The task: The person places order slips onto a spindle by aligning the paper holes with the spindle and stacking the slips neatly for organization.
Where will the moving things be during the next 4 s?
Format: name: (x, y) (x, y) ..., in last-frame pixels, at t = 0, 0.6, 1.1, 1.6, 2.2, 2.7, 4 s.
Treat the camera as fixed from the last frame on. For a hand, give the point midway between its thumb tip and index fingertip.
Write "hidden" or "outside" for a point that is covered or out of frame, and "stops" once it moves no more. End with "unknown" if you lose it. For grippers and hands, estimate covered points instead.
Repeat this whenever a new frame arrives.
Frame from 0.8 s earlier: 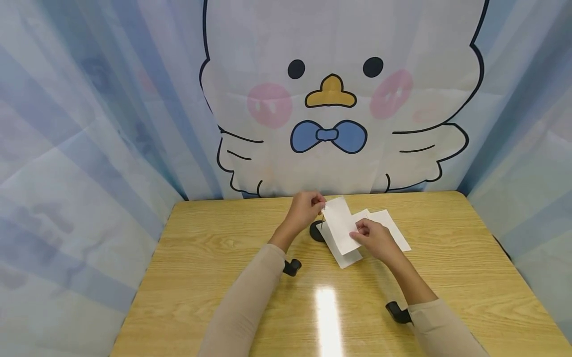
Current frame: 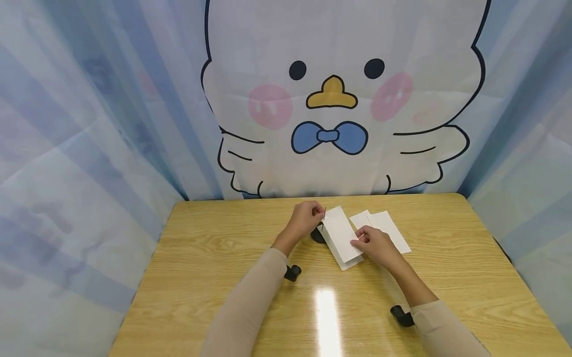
left hand: (326, 214) (325, 221) (325, 225) (325, 226) (325, 226) (321, 219) (324, 230)
right hand: (354, 239) (356, 245) (356, 248) (356, 249) (356, 251) (363, 245) (401, 238)

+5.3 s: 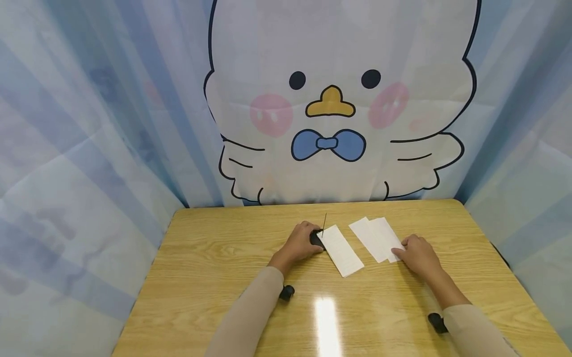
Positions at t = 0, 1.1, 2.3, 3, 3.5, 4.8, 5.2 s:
white paper order slip: (387, 239) (388, 236) (390, 223) (391, 211) (384, 206) (355, 207) (353, 210)
left hand: (323, 237) (323, 237) (324, 237) (320, 224) (324, 212) (333, 192) (332, 193)
right hand: (399, 247) (398, 243) (402, 223) (405, 213) (398, 207) (371, 207) (367, 212)

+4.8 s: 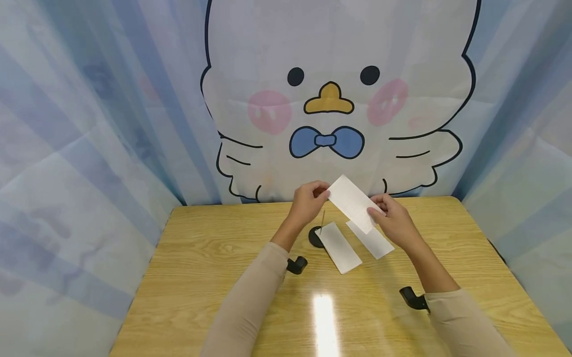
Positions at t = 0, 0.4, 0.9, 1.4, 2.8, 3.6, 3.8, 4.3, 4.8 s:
white paper order slip: (354, 204) (352, 208) (349, 214) (346, 218) (345, 224) (344, 225) stops
left hand: (332, 190) (331, 191) (330, 195) (328, 200) (327, 205) (328, 205) (328, 205) (328, 204) (326, 210)
right hand: (369, 205) (365, 209) (363, 218) (360, 223) (357, 228) (355, 231) stops

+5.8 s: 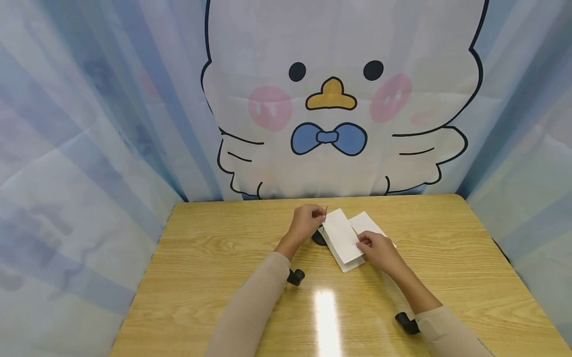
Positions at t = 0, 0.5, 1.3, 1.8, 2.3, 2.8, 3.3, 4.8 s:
left hand: (326, 216) (326, 222) (327, 226) (326, 227) (325, 224) (322, 225) (322, 229) (323, 232)
right hand: (357, 242) (357, 247) (356, 250) (356, 251) (358, 249) (372, 237) (385, 232) (385, 241)

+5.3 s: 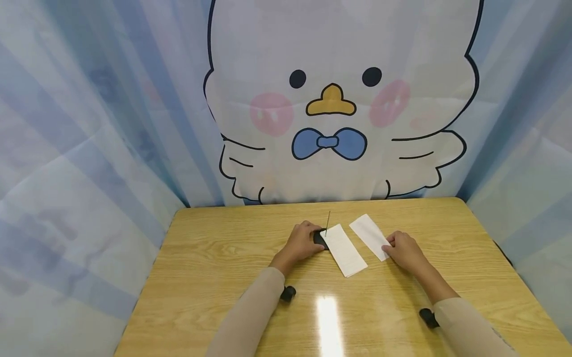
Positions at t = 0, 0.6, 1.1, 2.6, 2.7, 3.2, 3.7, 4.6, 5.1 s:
white paper order slip: (371, 237) (372, 235) (372, 235) (380, 213) (380, 210) (374, 205) (363, 202) (354, 212) (353, 217)
left hand: (325, 236) (324, 236) (324, 236) (320, 223) (320, 220) (321, 201) (330, 190) (334, 194) (334, 198)
right hand: (386, 244) (386, 244) (386, 241) (393, 219) (393, 217) (388, 210) (379, 209) (368, 218) (365, 223)

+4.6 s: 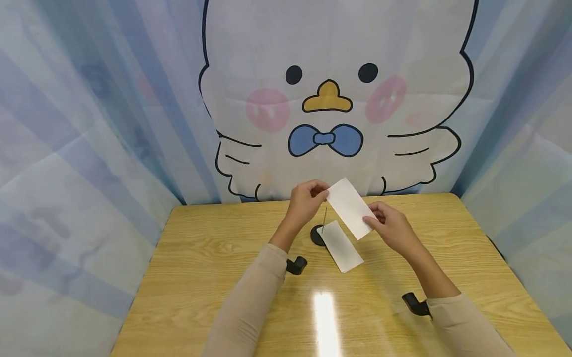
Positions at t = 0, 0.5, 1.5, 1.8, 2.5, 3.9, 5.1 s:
white paper order slip: (350, 208) (349, 214) (347, 218) (348, 219) (347, 221) (343, 229) (341, 243)
left hand: (331, 191) (330, 195) (328, 200) (329, 201) (329, 202) (326, 209) (325, 223)
right hand: (365, 214) (362, 219) (360, 224) (360, 224) (359, 227) (357, 235) (355, 248)

